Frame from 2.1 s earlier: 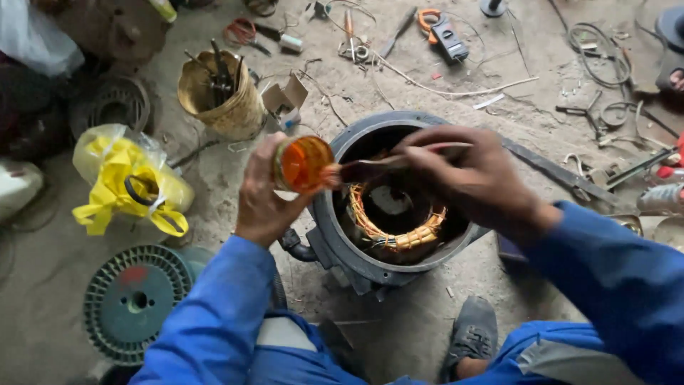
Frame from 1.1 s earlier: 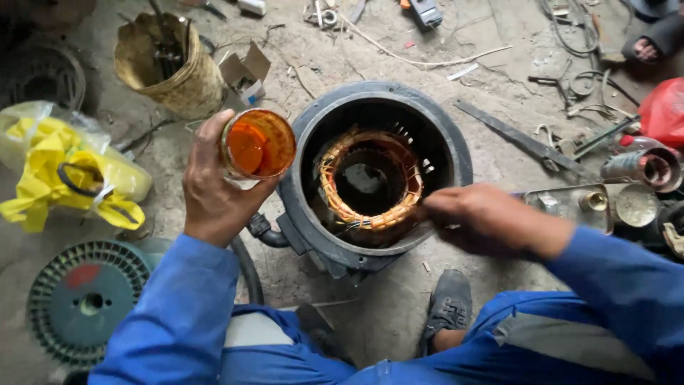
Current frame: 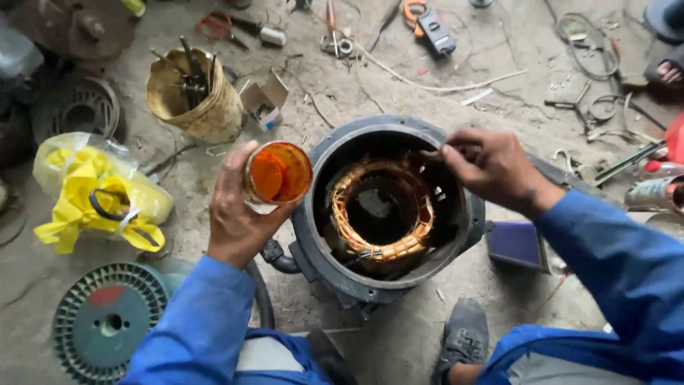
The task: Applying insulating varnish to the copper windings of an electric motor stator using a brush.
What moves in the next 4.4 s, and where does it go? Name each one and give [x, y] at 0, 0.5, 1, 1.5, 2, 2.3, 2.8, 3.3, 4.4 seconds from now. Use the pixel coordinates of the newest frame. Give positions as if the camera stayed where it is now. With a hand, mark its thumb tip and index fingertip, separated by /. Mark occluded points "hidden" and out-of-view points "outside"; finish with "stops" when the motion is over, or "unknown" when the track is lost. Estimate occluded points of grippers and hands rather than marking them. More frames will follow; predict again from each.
small can of orange varnish: [277, 175] [307, 198] [304, 196] [272, 167] [272, 173] [278, 174] [275, 180] [286, 184] [270, 171]
varnish brush: [433, 156] [324, 203] [359, 178] [385, 160] [437, 152] [443, 178] [447, 171] [439, 221] [388, 168]
left hand: [298, 197]/[254, 141] [317, 213]/[291, 165] [326, 213]/[300, 165] [295, 190]/[248, 139] [296, 193]/[249, 140] [302, 195]/[253, 141] [300, 203]/[252, 147] [310, 204]/[262, 150] [292, 190]/[245, 143]
right hand: [439, 161]/[439, 162] [367, 215]/[335, 207] [313, 216]/[310, 211] [401, 144]/[394, 144] [428, 152]/[429, 152] [439, 174]/[438, 175] [444, 178]/[446, 176] [436, 203]/[435, 213] [399, 154]/[392, 152]

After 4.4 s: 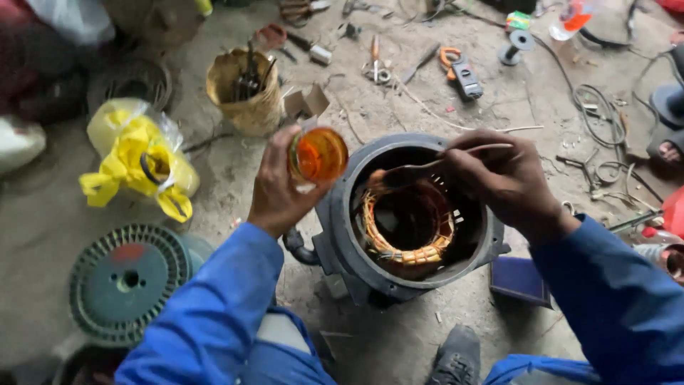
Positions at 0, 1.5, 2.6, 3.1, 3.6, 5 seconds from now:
small can of orange varnish: [316, 157] [319, 161] [321, 161] [324, 161] [329, 163] [332, 163]
varnish brush: [427, 168] [470, 209] [467, 237] [467, 236] [477, 216] hidden
left hand: [331, 178]/[302, 127] [334, 187]/[305, 131] [337, 183]/[306, 126] [340, 184]/[309, 129] [345, 188]/[318, 131] [346, 186]/[314, 130]
right hand: [440, 156]/[433, 154] [476, 204]/[477, 207] [472, 221]/[468, 227] [477, 241]/[465, 233] [486, 204]/[484, 204] [407, 228]/[420, 220]

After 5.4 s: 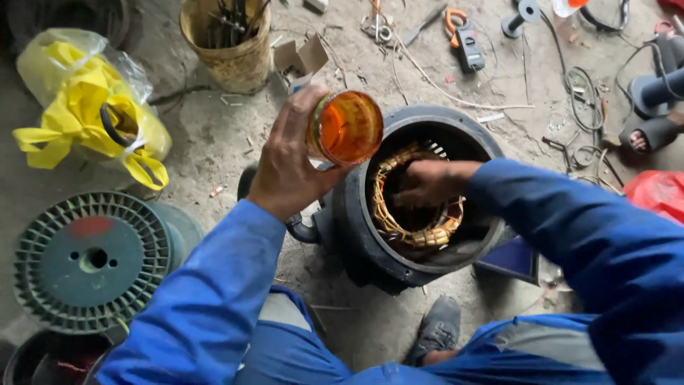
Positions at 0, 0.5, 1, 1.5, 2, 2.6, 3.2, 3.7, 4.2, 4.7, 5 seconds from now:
small can of orange varnish: [345, 128] [342, 124] [332, 130] [346, 138] [374, 152] [423, 186] [534, 207] [675, 271] [574, 268] hidden hidden
varnish brush: hidden hidden hidden [457, 223] [487, 244] [551, 144] [537, 178] outside hidden hidden hidden
left hand: [355, 158]/[323, 89] [354, 157]/[322, 86] [354, 162]/[327, 89] [363, 169]/[342, 100] [393, 178]/[376, 114] [449, 213]/[444, 154] [513, 252]/[513, 166] [380, 137]/[373, 108] [329, 130]/[304, 103] [370, 120]/[348, 109] [384, 133]/[366, 122]
right hand: [402, 206]/[414, 209] [425, 187]/[434, 189] [406, 171]/[405, 169] [472, 209]/[461, 212] [503, 230]/[500, 230] [543, 177]/[550, 148] [572, 257]/[639, 143] [676, 279]/outside [562, 277]/[586, 275] unknown

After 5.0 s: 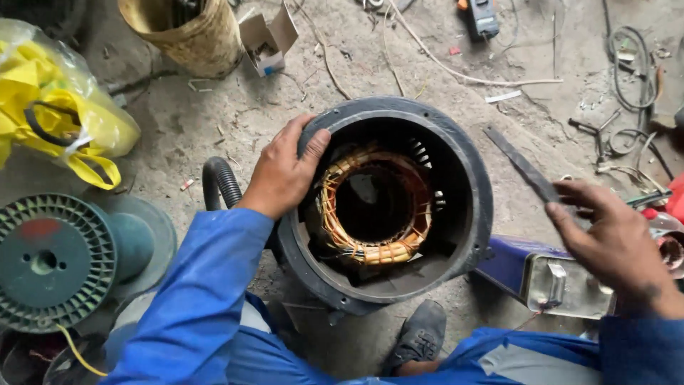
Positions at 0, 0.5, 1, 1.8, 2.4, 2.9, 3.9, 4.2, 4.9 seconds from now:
blue rectangular metal tin: [545, 278] [532, 272] [570, 211] [607, 194] stops
left hand: [321, 133]/[314, 116] [317, 136]/[311, 120] [310, 135]/[295, 110] [328, 130]/[308, 113] [322, 137]/[313, 121] [317, 138]/[304, 119] [322, 147]/[304, 121] stops
right hand: [545, 210]/[550, 181] [561, 313]/[518, 261] [574, 228]/[604, 163] unknown

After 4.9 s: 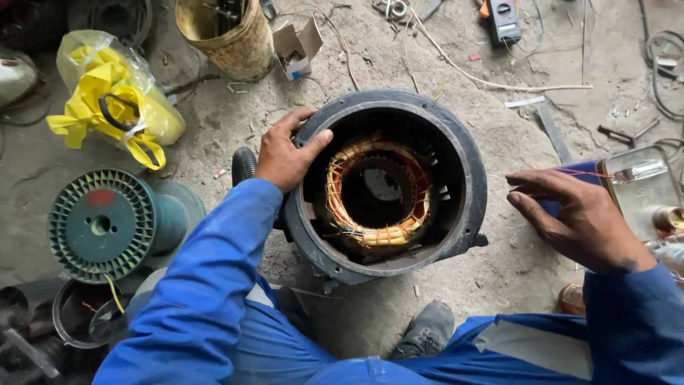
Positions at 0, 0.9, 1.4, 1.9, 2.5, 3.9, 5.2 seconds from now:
right hand: [513, 201]/[507, 180] [513, 197]/[505, 178] [513, 195]/[507, 177] [513, 195]/[509, 178] [511, 194]/[507, 178] [505, 195]/[501, 179] [502, 192]/[494, 174]

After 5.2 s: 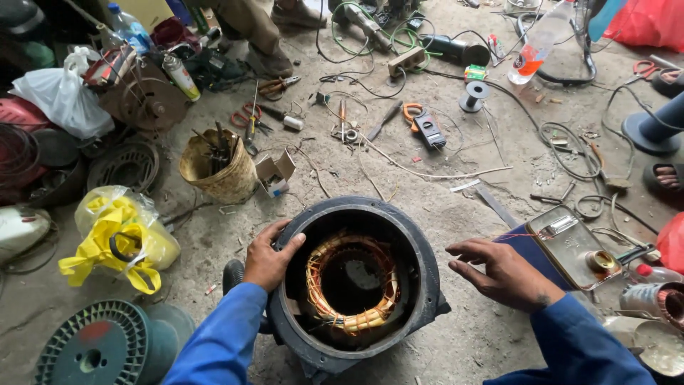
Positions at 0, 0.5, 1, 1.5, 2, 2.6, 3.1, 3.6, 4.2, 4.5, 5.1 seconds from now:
right hand: [451, 262]/[443, 248] [451, 264]/[442, 252] [449, 264]/[440, 253] [446, 267]/[439, 256] [447, 269]/[439, 259] [446, 275]/[440, 262] stops

